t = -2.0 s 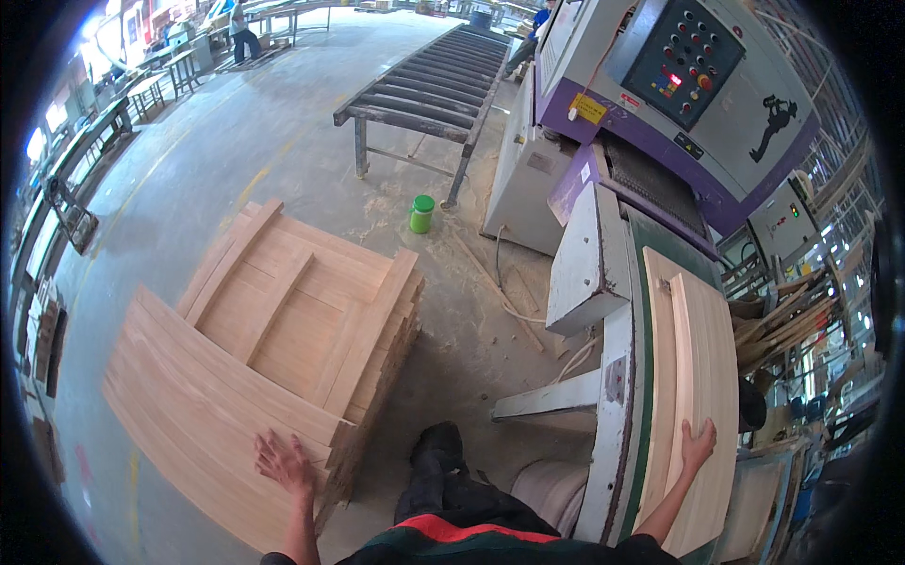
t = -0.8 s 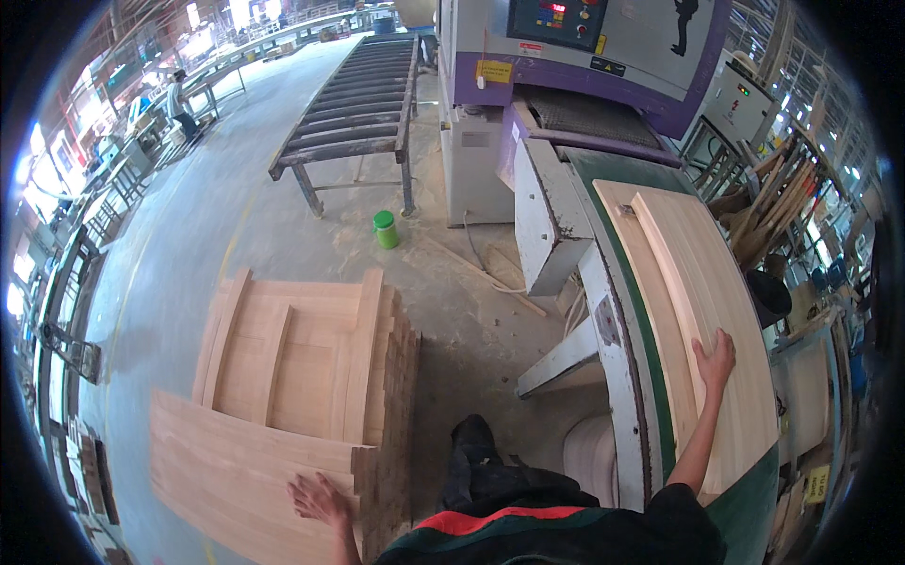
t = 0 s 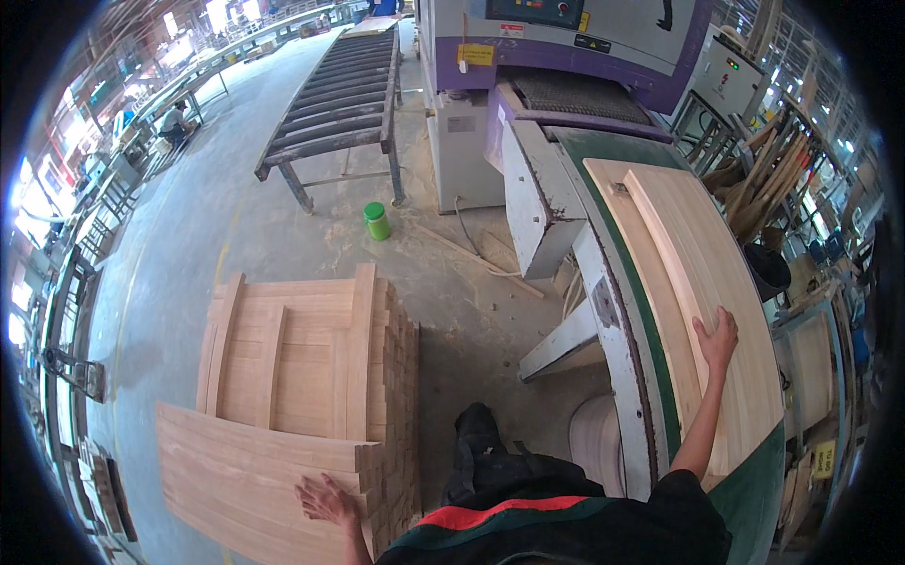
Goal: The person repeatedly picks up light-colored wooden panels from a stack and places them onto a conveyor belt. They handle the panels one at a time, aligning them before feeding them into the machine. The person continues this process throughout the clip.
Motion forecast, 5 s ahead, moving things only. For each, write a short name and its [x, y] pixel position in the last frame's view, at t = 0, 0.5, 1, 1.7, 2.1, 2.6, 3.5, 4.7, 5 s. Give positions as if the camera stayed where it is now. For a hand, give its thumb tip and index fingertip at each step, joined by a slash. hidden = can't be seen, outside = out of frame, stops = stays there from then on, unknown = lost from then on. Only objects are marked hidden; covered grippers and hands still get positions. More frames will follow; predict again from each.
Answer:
thick glued wooden panel: [711, 292] [711, 292] [711, 292] [711, 292] [711, 292] [711, 292] [717, 294] [663, 312] [674, 280]
plywood carrier board with cleats and dark notch: [679, 299] [679, 299] [679, 299] [679, 299] [679, 299] [679, 299] [679, 299] [685, 290] [680, 266]
left hand: [324, 477]/[301, 481] [322, 476]/[300, 480] [322, 477]/[301, 481] [322, 482]/[302, 485] [318, 462]/[298, 466] [416, 360]/[396, 348] [614, 157]/[610, 165] [596, 236]/[578, 220] [601, 239]/[583, 226]
right hand: [698, 323]/[722, 307] [698, 323]/[722, 308] [697, 322]/[722, 308] [697, 327]/[721, 311] [693, 323]/[718, 308] [696, 331]/[721, 314] [743, 484]/[738, 478] [748, 464]/[746, 459] [748, 421]/[745, 409]

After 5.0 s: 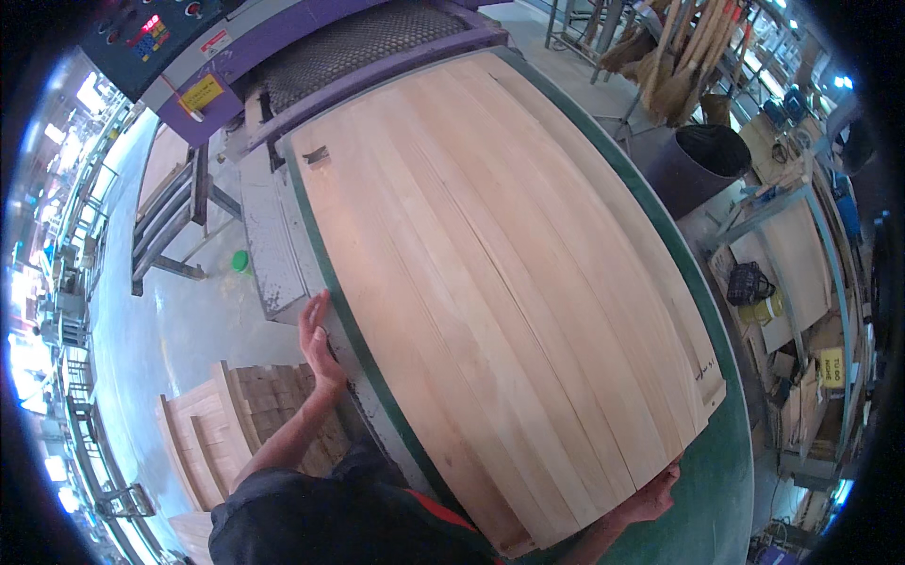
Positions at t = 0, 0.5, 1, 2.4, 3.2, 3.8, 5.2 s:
thick glued wooden panel: [520, 280] [482, 232] [457, 194] [427, 149] [409, 121] [409, 118] [382, 84]
plywood carrier board with cleats and dark notch: [495, 290] [450, 242] [433, 206] [425, 178] [407, 147] [405, 145] [382, 112]
left hand: [315, 331]/[314, 298] [327, 344]/[336, 307] [327, 352]/[339, 313] [338, 339]/[344, 302] [400, 348]/[355, 292] [389, 323]/[344, 283] [383, 328]/[354, 297]
right hand: [665, 477]/[666, 455] [650, 419]/[651, 392] [636, 382]/[631, 359] [584, 271]/[585, 264] [552, 216]/[562, 226] [535, 194]/[552, 204] [454, 147]/[497, 159]

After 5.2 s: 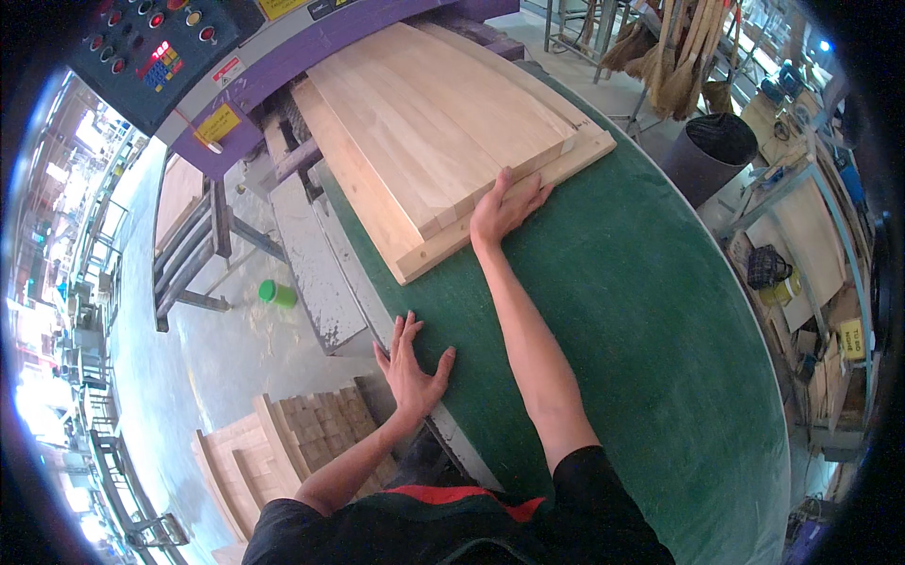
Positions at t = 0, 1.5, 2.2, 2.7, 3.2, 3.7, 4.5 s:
thick glued wooden panel: [431, 110] [405, 91] [392, 87] [390, 77] [377, 70] stops
plywood carrier board with cleats and dark notch: [421, 136] [393, 114] [381, 108] [379, 98] stops
left hand: [451, 352]/[418, 325] [455, 366]/[433, 344] [457, 374]/[441, 350] [458, 377]/[440, 354] [460, 371]/[451, 354] [443, 378]/[437, 356] [330, 398]/[328, 401]
right hand: [505, 170]/[541, 178] [458, 129]/[495, 134] [438, 113]/[476, 117] [429, 103]/[467, 107] [420, 151]/[447, 142] [437, 299]/[439, 294] [309, 344]/[313, 342]

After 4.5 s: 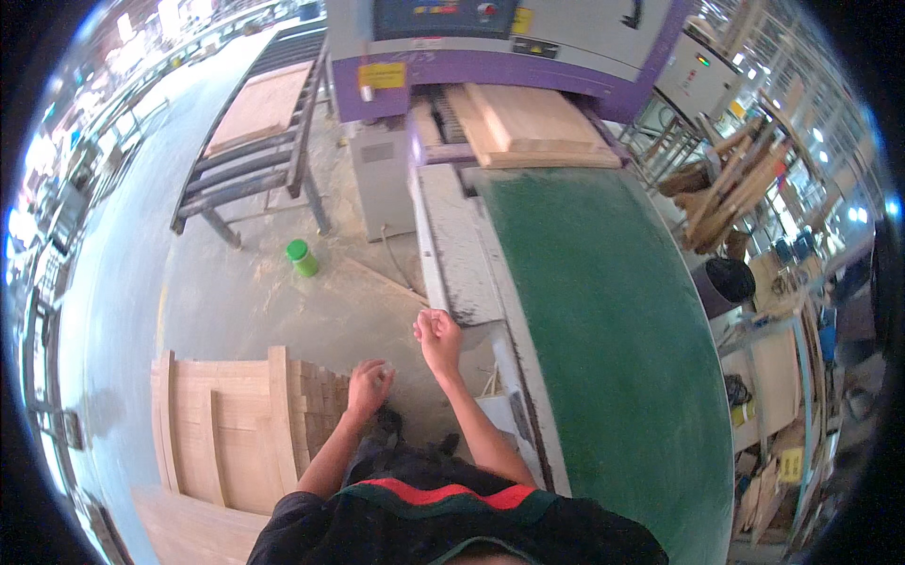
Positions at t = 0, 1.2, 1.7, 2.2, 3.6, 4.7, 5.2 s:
plywood carrier board with two cleats: [260, 109] [260, 109] [251, 113] [233, 137] [212, 192] [232, 159] [229, 174]
left hand: [389, 374]/[384, 376] [299, 372]/[288, 374] [271, 340]/[273, 354] [275, 332]/[277, 345] [231, 265]/[241, 280] [200, 224]/[204, 231] [204, 188]/[208, 184]
right hand: [419, 314]/[419, 314] [284, 197]/[290, 195] [274, 142]/[277, 128] [267, 159]/[268, 146] [268, 260]/[263, 251] [262, 232]/[269, 246] [248, 260]/[255, 273]

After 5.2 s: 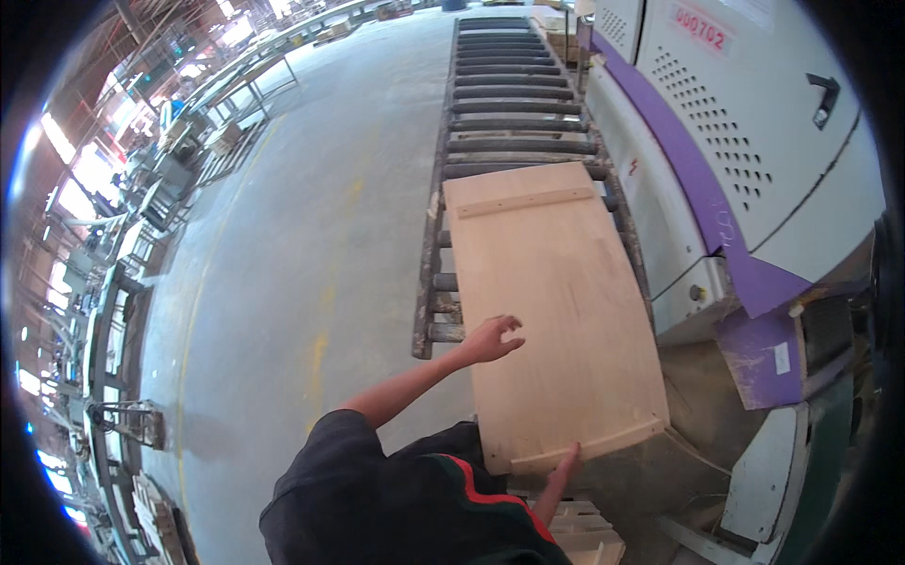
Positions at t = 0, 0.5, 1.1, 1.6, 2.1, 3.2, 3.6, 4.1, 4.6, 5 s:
plywood carrier board with two cleats: [554, 311] [549, 343] [576, 334] [616, 409] [669, 559] hidden hidden hidden hidden hidden
left hand: [522, 341]/[518, 325] [514, 238]/[507, 214] [522, 197]/[512, 200] [540, 222]/[523, 232] [723, 362]/[700, 352] [818, 356]/[804, 359] [831, 380]/[820, 378] [850, 413]/[847, 403] [808, 489]/[818, 475] [811, 482]/[817, 472]
right hand: [575, 441]/[568, 445] [562, 508]/[564, 517] [541, 514]/[540, 523] outside outside unknown

